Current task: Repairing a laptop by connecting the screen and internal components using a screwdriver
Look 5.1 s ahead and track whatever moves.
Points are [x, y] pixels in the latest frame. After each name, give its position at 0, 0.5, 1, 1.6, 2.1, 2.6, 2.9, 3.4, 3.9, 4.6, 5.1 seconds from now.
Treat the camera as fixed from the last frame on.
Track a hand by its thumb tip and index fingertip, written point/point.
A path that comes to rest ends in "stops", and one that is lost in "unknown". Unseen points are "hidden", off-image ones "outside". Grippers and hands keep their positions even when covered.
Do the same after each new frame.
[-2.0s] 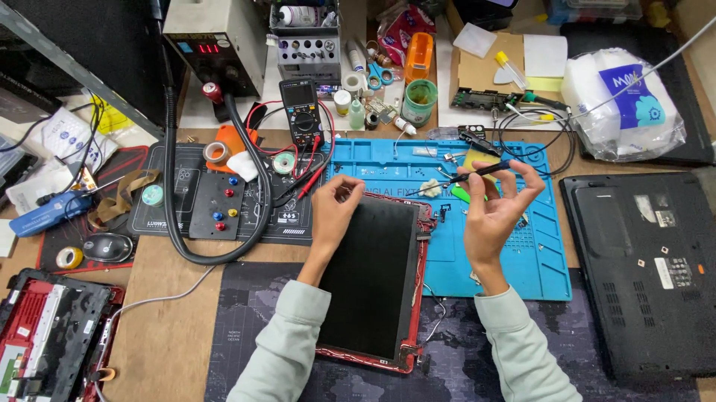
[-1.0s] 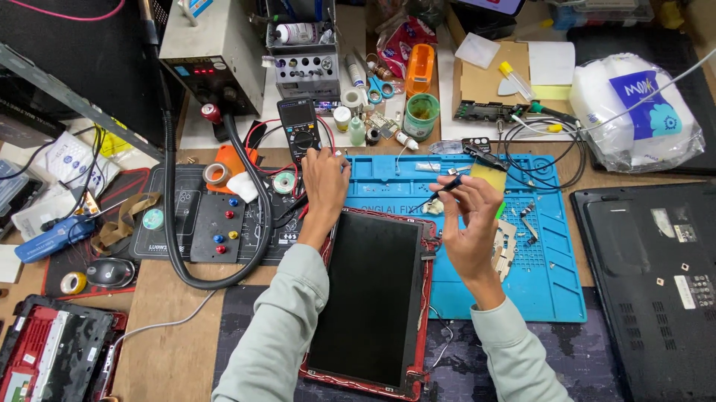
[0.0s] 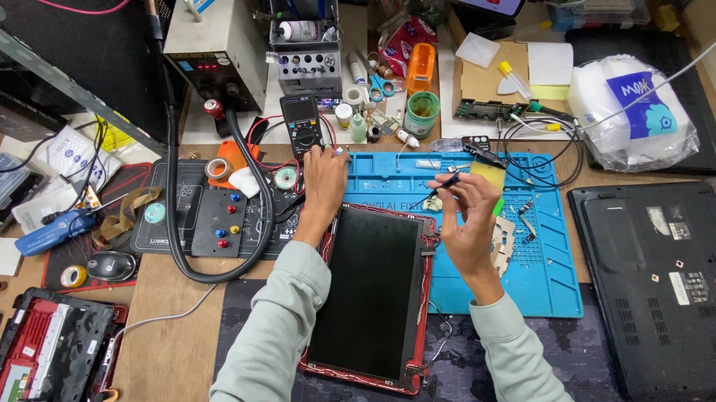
black and blue precision screwdriver: [440, 190] [441, 188] [442, 188] [442, 188] [444, 188] [443, 188] [440, 189] [442, 191] [483, 199] [472, 204] [468, 203]
left hand: [343, 163]/[347, 162] [348, 160]/[346, 159] [345, 160]/[347, 159] [342, 166]/[346, 162] [342, 161]/[344, 159] [342, 165]/[346, 163] [343, 172]/[348, 170] [342, 174]/[349, 170] [409, 223]/[426, 213] [420, 229]/[432, 223] [419, 230]/[432, 223]
right hand: [444, 190]/[463, 174] [445, 190]/[466, 172] [446, 189]/[466, 172] [446, 189]/[466, 172] [446, 189]/[468, 171] [447, 190]/[468, 172] [445, 190]/[465, 173] [444, 192]/[466, 174] [482, 196]/[513, 181] [472, 201]/[499, 182] [471, 203]/[494, 184]

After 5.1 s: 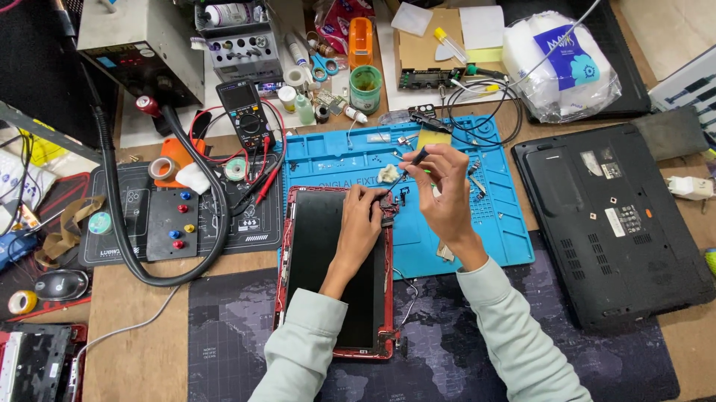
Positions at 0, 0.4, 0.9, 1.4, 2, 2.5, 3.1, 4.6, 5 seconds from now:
laptop screen in red lid: [337, 270] [337, 270] [337, 270] [337, 270] [337, 270] [337, 270] [337, 272] [348, 225] [352, 228]
black and blue precision screwdriver: [409, 166] [407, 167] [396, 166] [396, 166] [392, 170] [426, 173] [402, 279] [429, 286] [405, 249]
left hand: [376, 203]/[387, 194] [375, 203]/[386, 194] [376, 202]/[387, 195] [371, 202]/[378, 188] [378, 206]/[385, 204] [309, 238]/[304, 224] [299, 243]/[291, 225] [381, 176]/[396, 175] [392, 184]/[399, 178]
right hand: [413, 166]/[430, 144] [408, 162]/[425, 141] [396, 153]/[403, 142] [387, 158]/[402, 148] [393, 159]/[398, 146] [426, 176]/[424, 144] [392, 289]/[394, 280] [431, 295]/[432, 306] [420, 265]/[404, 245]

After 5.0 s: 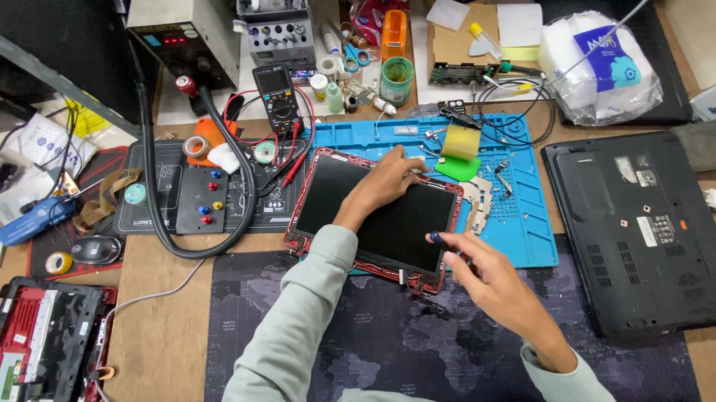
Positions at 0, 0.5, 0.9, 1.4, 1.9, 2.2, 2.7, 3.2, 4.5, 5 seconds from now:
black and blue precision screwdriver: [431, 240] [331, 185] [279, 195] [273, 197] [270, 203] [257, 208] [256, 208] [263, 208] [264, 208] [264, 201]
left hand: [419, 177]/[426, 172] [295, 199]/[305, 188] [272, 215]/[282, 206] [281, 219]/[287, 213] [286, 223]/[289, 219] [286, 223]/[289, 220] [286, 223]/[290, 219] [291, 224]/[292, 218] [273, 206]/[278, 195] [268, 201]/[277, 195]
right hand: [446, 256]/[429, 236] [335, 181]/[352, 145] [283, 192]/[285, 170] [281, 194]/[279, 174] [266, 204]/[275, 189] [250, 215]/[254, 190] [253, 193]/[247, 180] [260, 203]/[263, 189] [259, 207]/[251, 188] outside/[344, 389]

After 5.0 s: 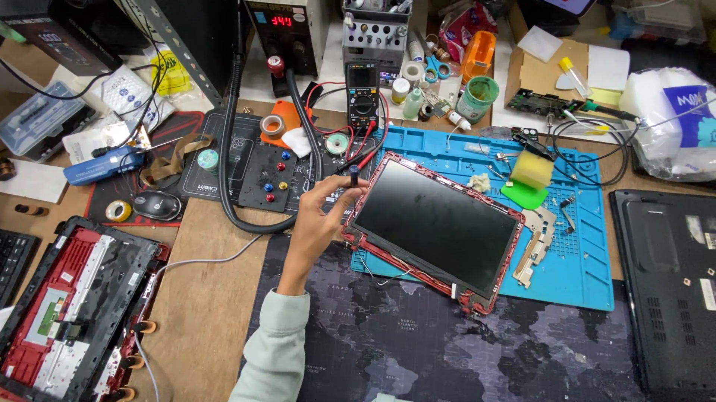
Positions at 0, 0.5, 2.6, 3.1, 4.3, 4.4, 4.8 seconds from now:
black and blue precision screwdriver: [355, 190] [347, 185] [363, 197] [361, 197] [472, 178] [488, 173] [546, 159]
left hand: [358, 190]/[369, 186] [352, 185]/[363, 182] [369, 201]/[375, 194] [381, 200]/[359, 198] [389, 197]/[390, 192] [392, 185]/[392, 181] [390, 138]/[388, 139]
right hand: outside/[395, 391] outside/[437, 401] unknown

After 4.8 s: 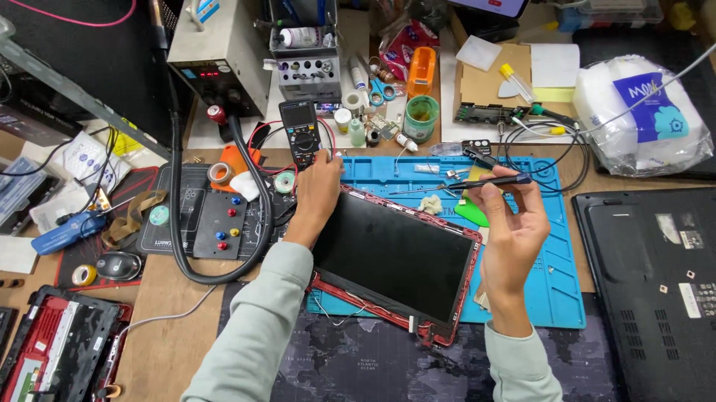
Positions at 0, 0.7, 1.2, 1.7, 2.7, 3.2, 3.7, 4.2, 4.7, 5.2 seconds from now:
black and blue precision screwdriver: [470, 185] [512, 180] [500, 190] [488, 190] [488, 190] [493, 189] [498, 186] [504, 191] [512, 225] [530, 239]
left hand: [340, 169]/[338, 169] [333, 171]/[335, 166] [334, 180]/[339, 171] [332, 174]/[336, 168] [331, 176]/[338, 171] [333, 172]/[339, 171] [335, 168]/[334, 167] [330, 166]/[333, 165] [400, 215]/[415, 210] [468, 249]/[485, 245]
right hand: [490, 184]/[498, 170] [527, 180]/[537, 168] [514, 188]/[522, 176] [502, 188]/[509, 177] [501, 188]/[508, 176] [506, 186]/[516, 175] [512, 186]/[520, 175] [517, 190]/[525, 179] [518, 221]/[534, 206] [535, 231]/[572, 219]

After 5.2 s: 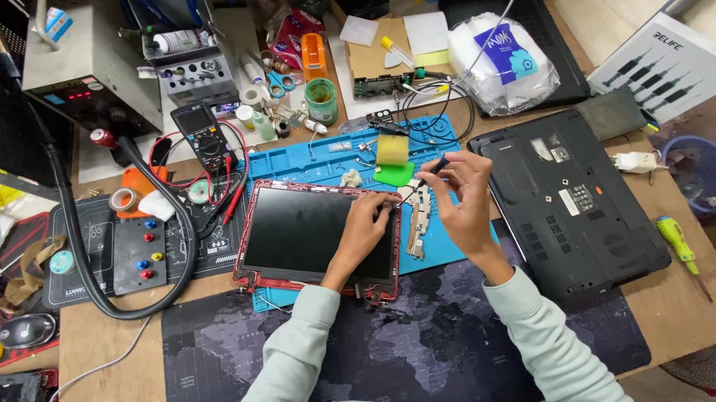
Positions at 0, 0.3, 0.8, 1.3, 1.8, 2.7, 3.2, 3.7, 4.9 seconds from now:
black and blue precision screwdriver: [425, 180] [420, 182] [414, 187] [410, 179] [410, 184] [404, 185] [413, 178] [423, 175] [412, 181]
left hand: [389, 208]/[402, 201] [389, 208]/[403, 203] [391, 211]/[400, 207] [390, 211]/[398, 207] [392, 213]/[396, 201] [395, 215]/[395, 201] [396, 214]/[395, 202] [390, 208]/[387, 208] [254, 169]/[251, 166]
right hand: [428, 172]/[450, 153] [424, 174]/[443, 154] [405, 181]/[433, 168] [403, 174]/[416, 164] [411, 174]/[426, 165] [398, 183]/[419, 166] [420, 171]/[432, 148] [431, 169]/[458, 146] [420, 178]/[450, 159]

